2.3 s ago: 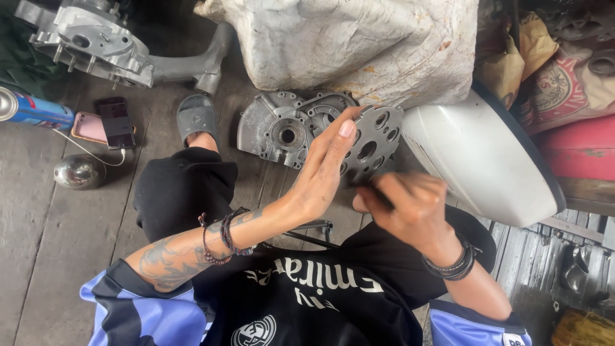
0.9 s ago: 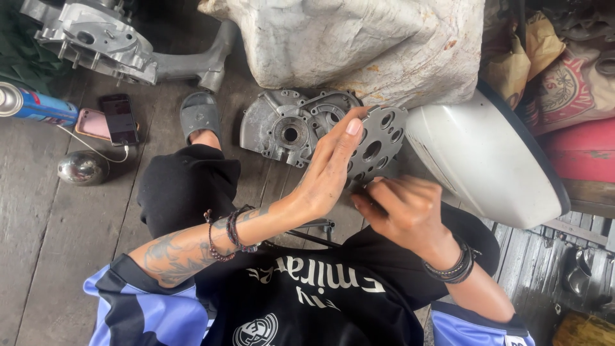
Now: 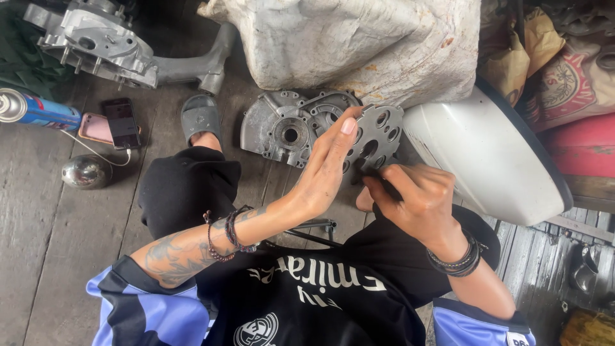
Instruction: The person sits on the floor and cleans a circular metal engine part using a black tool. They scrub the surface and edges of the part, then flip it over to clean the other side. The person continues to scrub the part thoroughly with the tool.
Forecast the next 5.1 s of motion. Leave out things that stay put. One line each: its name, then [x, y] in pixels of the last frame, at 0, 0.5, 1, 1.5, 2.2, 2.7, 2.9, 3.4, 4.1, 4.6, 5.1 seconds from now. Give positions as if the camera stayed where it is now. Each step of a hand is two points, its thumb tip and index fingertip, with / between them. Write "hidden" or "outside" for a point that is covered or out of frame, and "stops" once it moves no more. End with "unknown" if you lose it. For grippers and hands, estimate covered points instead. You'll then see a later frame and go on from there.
round metal clutch plate with holes: [370, 145] [370, 147] [368, 147] [374, 148] [368, 144] [365, 136] [367, 126] stops
long flat black scrubbing tool: [383, 184] [368, 194] [375, 193] [381, 187] [372, 168] [359, 174] [370, 155] [366, 161] [368, 162] [364, 168] [358, 168]
left hand: [350, 119]/[383, 111] [352, 120]/[385, 113] [352, 119]/[384, 113] [353, 122]/[382, 116] [351, 114]/[350, 109] [346, 102]/[345, 99] [344, 88]/[344, 86] [349, 88]/[348, 78] [343, 92]/[342, 75] [347, 96]/[346, 80] [347, 100]/[347, 83]
right hand: [367, 180]/[384, 184] [355, 189]/[372, 192] [360, 187]/[378, 188] [365, 183]/[381, 186] [368, 172]/[384, 180] [353, 176]/[369, 182] [364, 161]/[379, 168] [363, 164]/[378, 170] [363, 164]/[377, 173] [357, 170]/[371, 179] [352, 171]/[366, 179]

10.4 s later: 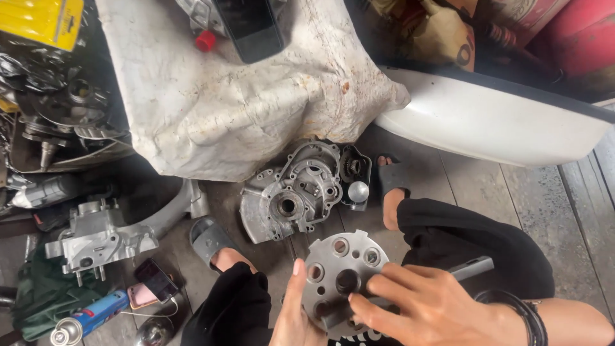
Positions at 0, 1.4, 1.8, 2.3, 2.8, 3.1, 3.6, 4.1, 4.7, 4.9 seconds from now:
round metal clutch plate with holes: [346, 280] [342, 279] [332, 281] [317, 291] [301, 290] [301, 281] [314, 265] [306, 264] stops
long flat black scrubbing tool: [394, 297] [392, 307] [381, 315] [351, 303] [328, 301] [336, 283] [360, 243] [362, 254] [371, 253] [362, 261]
left hand: [299, 257]/[364, 256] [323, 276]/[345, 262] [316, 284]/[324, 262] [300, 298]/[304, 256] [287, 303]/[287, 258] [289, 285]/[294, 263] [271, 253]/[315, 249] [254, 281]/[275, 229] [239, 267]/[283, 226] [258, 264]/[283, 221]
right hand: [360, 311]/[356, 297] [349, 323]/[349, 308] [336, 328]/[337, 312] [332, 321]/[334, 307] [314, 312]/[316, 302] [321, 292]/[315, 285] [345, 289]/[318, 296] [329, 284]/[315, 291] [331, 276]/[320, 291] [328, 289]/[311, 298]

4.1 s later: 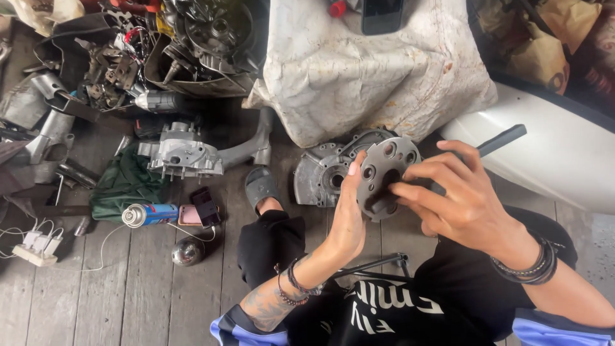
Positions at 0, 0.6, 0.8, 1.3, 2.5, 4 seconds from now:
round metal clutch plate with holes: [387, 177] [381, 182] [381, 181] [376, 179] [374, 176] [376, 180]
long flat black scrubbing tool: [446, 168] [454, 170] [441, 179] [436, 182] [408, 199] [381, 212]
left hand: [351, 169]/[364, 152] [337, 160]/[371, 151] [351, 164]/[371, 148] [344, 166]/[364, 144] [339, 158]/[361, 141] [345, 159]/[371, 148]
right hand: [406, 192]/[395, 191] [409, 187]/[399, 192] [402, 199]/[387, 199] [390, 194]/[390, 192] [389, 203]/[383, 195] [383, 216]/[381, 208]

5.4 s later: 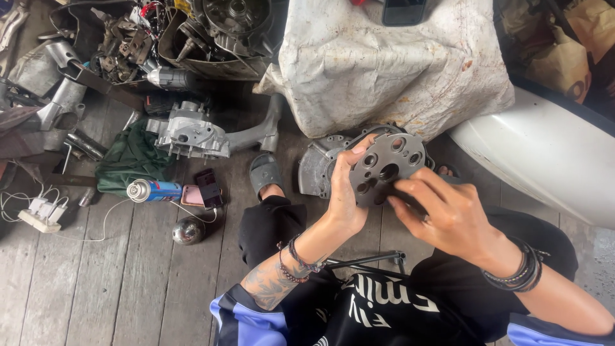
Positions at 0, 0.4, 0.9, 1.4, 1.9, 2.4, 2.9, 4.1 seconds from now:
long flat black scrubbing tool: [402, 194] [390, 201] [398, 199] [385, 206] [399, 198] [396, 199] [384, 207] [387, 204]
right hand: [392, 200]/[395, 192] [389, 204]/[391, 196] [391, 202]/[393, 193] [389, 209]/[391, 201] [392, 203]/[394, 194] [392, 204]/[394, 196] [389, 210]/[388, 203] [391, 208]/[391, 200]

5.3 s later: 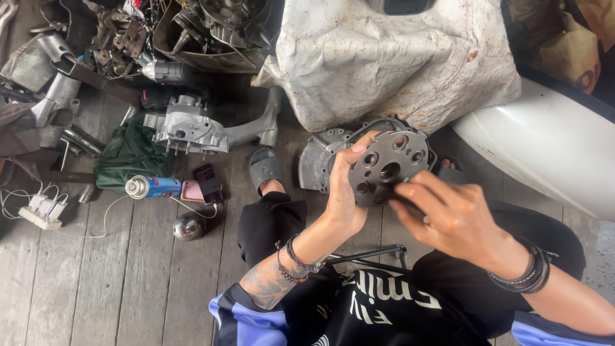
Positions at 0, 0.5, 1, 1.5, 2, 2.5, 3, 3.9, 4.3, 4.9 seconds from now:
round metal clutch plate with holes: [388, 169] [388, 168] [388, 168] [388, 169] [387, 169] [384, 163] [385, 163] [380, 160] stops
long flat black scrubbing tool: [401, 195] [389, 201] [389, 201] [401, 195] [381, 209] [393, 198] [384, 205] [397, 203] [404, 195] [406, 194]
left hand: [362, 146]/[393, 139] [362, 146]/[393, 138] [361, 145]/[394, 137] [360, 145]/[392, 138] [360, 144]/[392, 137] [351, 144]/[374, 132] [354, 140]/[379, 136] [348, 142]/[372, 137] [356, 143]/[374, 136] [361, 149]/[383, 128]
right hand: [396, 203]/[397, 195] [394, 205]/[394, 199] [394, 208]/[393, 201] [398, 202]/[398, 193] [390, 211]/[388, 205] [395, 204]/[393, 196] [391, 208]/[387, 200] [400, 203]/[403, 198] [405, 196]/[413, 192] [408, 195]/[412, 190]

